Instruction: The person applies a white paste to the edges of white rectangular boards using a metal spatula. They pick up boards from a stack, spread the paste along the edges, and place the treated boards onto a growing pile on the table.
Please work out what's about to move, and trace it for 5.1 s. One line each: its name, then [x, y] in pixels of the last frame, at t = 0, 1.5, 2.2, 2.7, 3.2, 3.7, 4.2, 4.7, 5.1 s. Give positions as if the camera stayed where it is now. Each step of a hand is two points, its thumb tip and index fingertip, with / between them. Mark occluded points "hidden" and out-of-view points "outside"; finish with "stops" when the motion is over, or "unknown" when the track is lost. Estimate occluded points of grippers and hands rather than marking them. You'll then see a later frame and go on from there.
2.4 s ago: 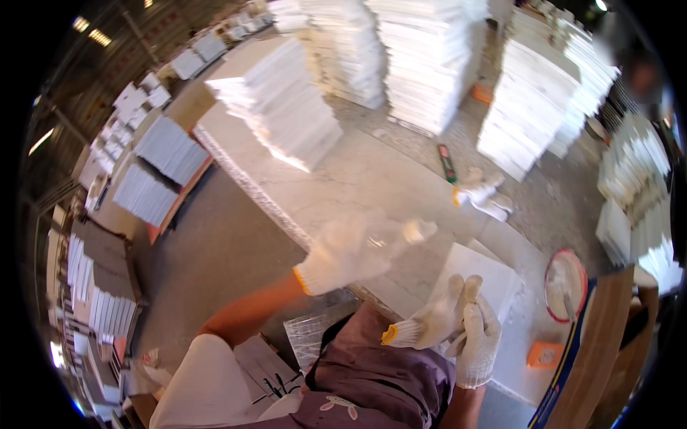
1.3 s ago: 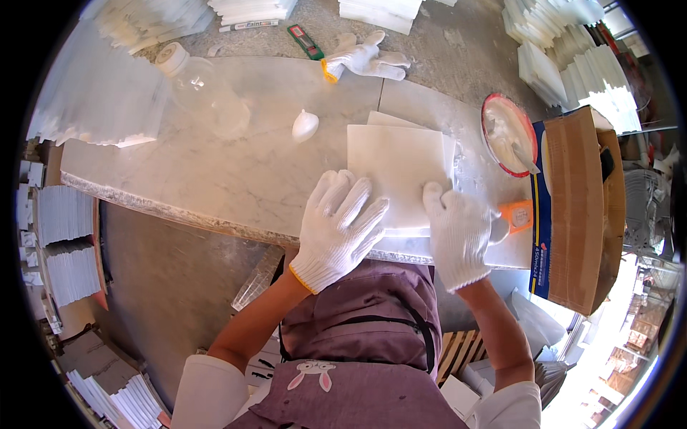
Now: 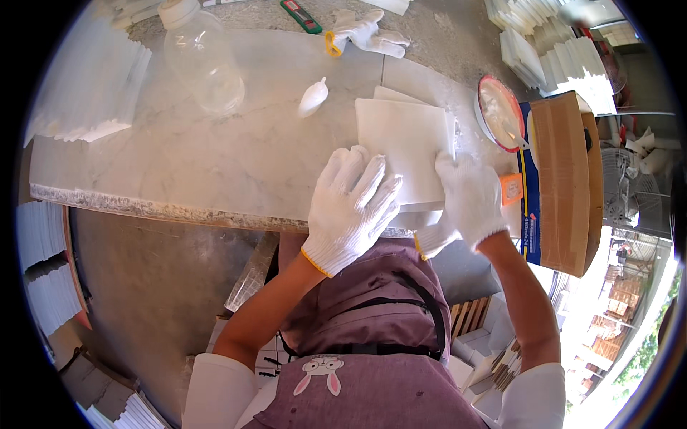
white knit glove with yellow cuff: [438, 235] [422, 253] [441, 45] stops
white square marble tile: [404, 150] [402, 156] [402, 156] [402, 156] [402, 156] [404, 155] [420, 150] [447, 123] hidden
left hand: [388, 203]/[393, 180] [364, 201]/[368, 182] [377, 243]/[389, 219] [331, 233]/[334, 207] [352, 200]/[329, 176] [354, 170]/[344, 165] [404, 159]/[378, 172] [319, 175]/[311, 127] unknown
right hand: [450, 177]/[447, 164] [439, 220]/[429, 201] [397, 102]/[407, 61] [404, 210]/[413, 167] [420, 262]/[426, 231] [426, 248]/[440, 216] [434, 223]/[447, 192] [477, 214]/[486, 190] [467, 188]/[482, 168]

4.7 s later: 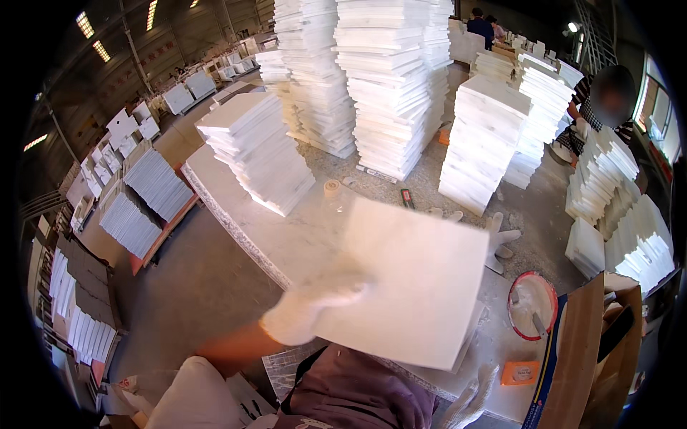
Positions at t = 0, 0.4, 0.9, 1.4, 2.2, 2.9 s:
white square marble tile: [406, 283] [238, 94] [240, 98] hidden hidden hidden
left hand: [351, 282]/[363, 270] [216, 100]/[222, 102] [215, 97]/[216, 111] [207, 101]/[196, 127] [474, 350]/[489, 321] [404, 412]/[433, 392]
right hand: [473, 378]/[493, 364] [477, 359]/[496, 346] [479, 365]/[494, 352] [474, 364]/[489, 350] [465, 372]/[471, 365] [451, 376]/[462, 366]

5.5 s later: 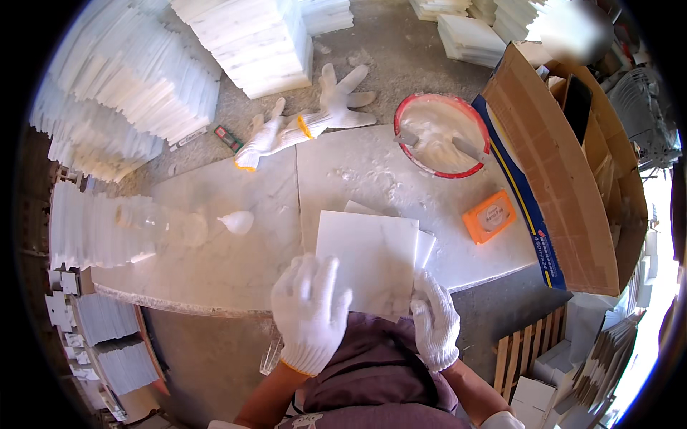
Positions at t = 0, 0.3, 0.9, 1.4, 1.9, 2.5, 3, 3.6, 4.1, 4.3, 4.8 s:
white square marble tile with gray veins: [367, 258] [363, 262] [364, 262] [374, 252] [372, 255] [380, 251] [370, 254] [367, 255] [367, 259] [367, 260] [367, 274]
left hand: [349, 293]/[344, 261] [413, 264]/[416, 219] [348, 279]/[324, 250] [356, 249]/[334, 228] [347, 252]/[350, 251] [341, 257]/[345, 248] [326, 258]/[331, 235] [324, 263]/[333, 237] [331, 277]/[335, 256] [333, 277]/[335, 257] [331, 303]/[335, 266]
right hand: [418, 301]/[427, 273] [440, 299]/[443, 276] [410, 305]/[413, 280] [407, 301]/[408, 278] [431, 299]/[434, 272] [423, 278]/[439, 246] [416, 291]/[433, 251] [418, 284]/[430, 249] [418, 278]/[416, 252] [418, 280]/[415, 254] [415, 294]/[411, 278]

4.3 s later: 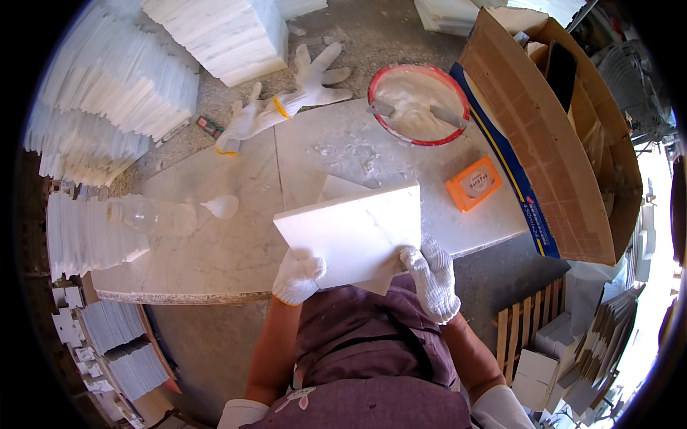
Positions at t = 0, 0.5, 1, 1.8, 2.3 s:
white square marble tile with gray veins: [352, 235] [352, 249] [346, 232] [337, 183] [343, 171]
left hand: [319, 254]/[321, 234] [320, 281]/[322, 243] [320, 245]/[326, 214] [310, 198]/[308, 173] [308, 166]/[305, 146]
right hand: [404, 252]/[401, 226] [402, 267]/[397, 251] [403, 255]/[403, 236] [392, 203]/[394, 188] [431, 189]/[445, 156]

